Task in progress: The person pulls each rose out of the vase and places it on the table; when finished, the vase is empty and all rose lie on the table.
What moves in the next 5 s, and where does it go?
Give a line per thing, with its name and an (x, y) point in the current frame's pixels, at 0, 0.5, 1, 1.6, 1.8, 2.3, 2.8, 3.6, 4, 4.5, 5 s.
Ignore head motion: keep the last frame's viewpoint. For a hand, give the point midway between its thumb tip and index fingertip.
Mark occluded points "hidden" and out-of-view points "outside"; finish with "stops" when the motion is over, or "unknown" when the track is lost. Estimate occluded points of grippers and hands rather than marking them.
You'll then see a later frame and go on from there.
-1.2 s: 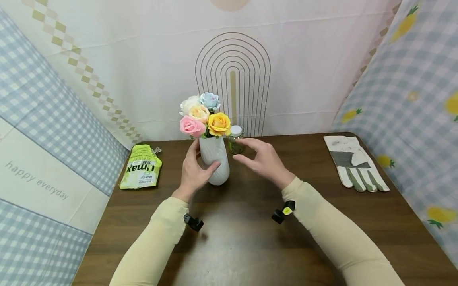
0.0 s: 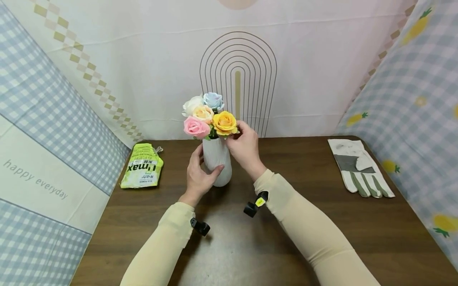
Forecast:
large yellow rose: (225, 123) (229, 119) (233, 115) (236, 111) (245, 106) (264, 103) (291, 101) (317, 107) (310, 119) (315, 136) (314, 149)
right hand: (227, 130) (227, 130) (227, 121) (226, 122) (231, 117) (247, 110) (273, 106) (311, 118) (306, 132) (314, 148) (317, 160)

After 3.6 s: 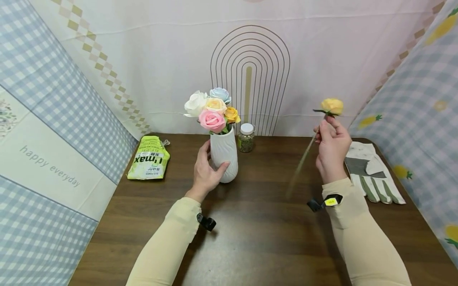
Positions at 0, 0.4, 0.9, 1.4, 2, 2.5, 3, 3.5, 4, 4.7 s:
large yellow rose: (331, 107) (322, 120) (326, 137) (324, 150) (322, 153) (323, 153) (326, 153) (326, 153) (330, 154) (330, 154)
right hand: (324, 119) (317, 132) (323, 149) (326, 162) (326, 164) (326, 165) (330, 165) (332, 156) (284, 141) (226, 137)

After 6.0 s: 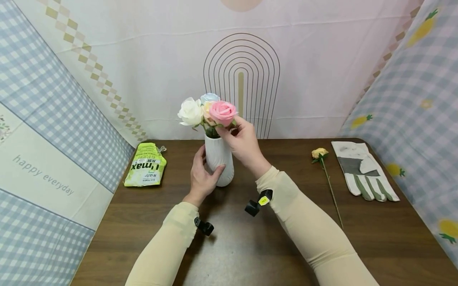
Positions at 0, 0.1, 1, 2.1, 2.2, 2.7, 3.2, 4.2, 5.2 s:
pink rose: (223, 114) (232, 115) (244, 111) (280, 105) (288, 102) (321, 98) (357, 103) (292, 124) (309, 149)
right hand: (219, 124) (220, 122) (230, 123) (257, 113) (261, 112) (290, 105) (324, 106) (300, 137) (313, 163)

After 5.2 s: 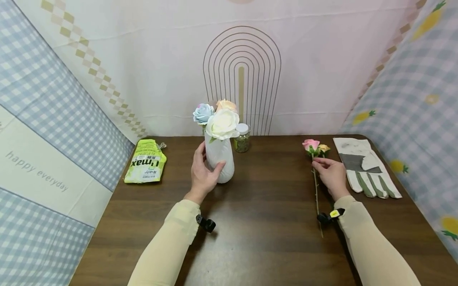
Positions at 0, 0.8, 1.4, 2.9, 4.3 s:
white rose: (223, 124) (223, 124) (223, 124) (222, 125) (247, 110)
right hand: (314, 160) (315, 167) (315, 168) (221, 137) (234, 120)

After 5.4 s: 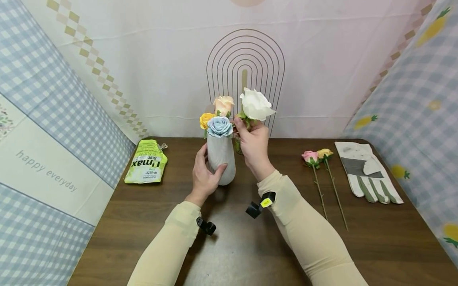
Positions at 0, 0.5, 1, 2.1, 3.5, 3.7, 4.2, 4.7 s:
white rose: (256, 105) (256, 101) (256, 112) (276, 103) (352, 98) (328, 104) (304, 126) (295, 151)
right hand: (237, 117) (234, 118) (234, 123) (244, 113) (321, 110) (317, 121) (303, 145) (302, 168)

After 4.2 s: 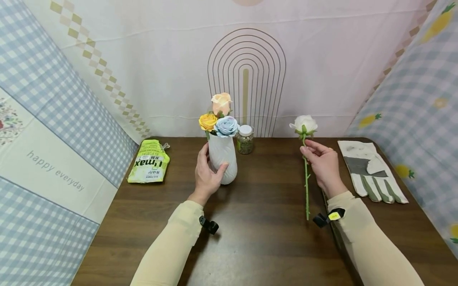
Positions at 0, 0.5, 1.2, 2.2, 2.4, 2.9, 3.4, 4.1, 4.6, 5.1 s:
white rose: (304, 126) (296, 151) (302, 160) stops
light blue rose: (226, 126) (226, 126) (226, 126) (226, 126) (226, 126) (226, 126) (226, 126) (227, 123) (233, 112) (241, 108)
right hand: (304, 144) (303, 167) (306, 176) (307, 176) (307, 171) (264, 149) (230, 136) (225, 127) (229, 118) (231, 116)

